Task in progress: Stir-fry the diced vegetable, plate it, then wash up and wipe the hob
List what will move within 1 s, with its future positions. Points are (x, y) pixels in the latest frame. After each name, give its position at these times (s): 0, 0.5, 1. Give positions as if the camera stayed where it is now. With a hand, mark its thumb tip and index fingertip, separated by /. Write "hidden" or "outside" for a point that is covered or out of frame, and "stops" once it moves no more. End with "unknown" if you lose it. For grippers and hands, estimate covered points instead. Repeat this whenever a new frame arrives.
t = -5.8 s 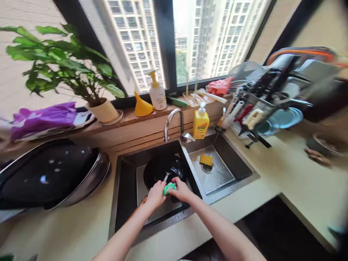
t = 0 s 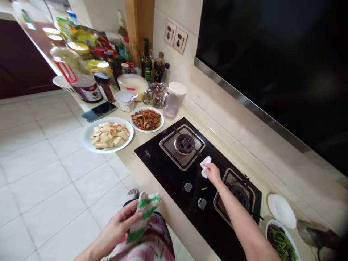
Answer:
green and white striped cloth: (143, 214) (143, 221) (139, 215)
white paper tissue: (206, 166) (204, 170) (206, 183)
left hand: (142, 210)/(149, 201) (146, 218)/(151, 205) (142, 214)/(149, 201)
right hand: (207, 167)/(203, 164) (203, 171)/(199, 170) (205, 187)/(202, 185)

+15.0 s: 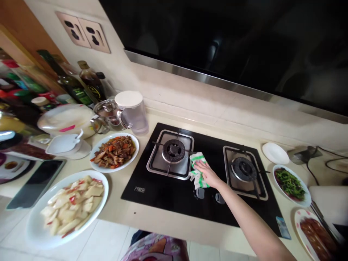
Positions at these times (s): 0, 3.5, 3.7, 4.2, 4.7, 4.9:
green and white striped cloth: (198, 169) (273, 204) (256, 214) (209, 183) (197, 203) (174, 195)
right hand: (204, 171)/(193, 163) (268, 207)/(263, 198) (253, 221)/(248, 210) (208, 191)/(201, 184) (192, 219)/(187, 206) (174, 204)/(167, 197)

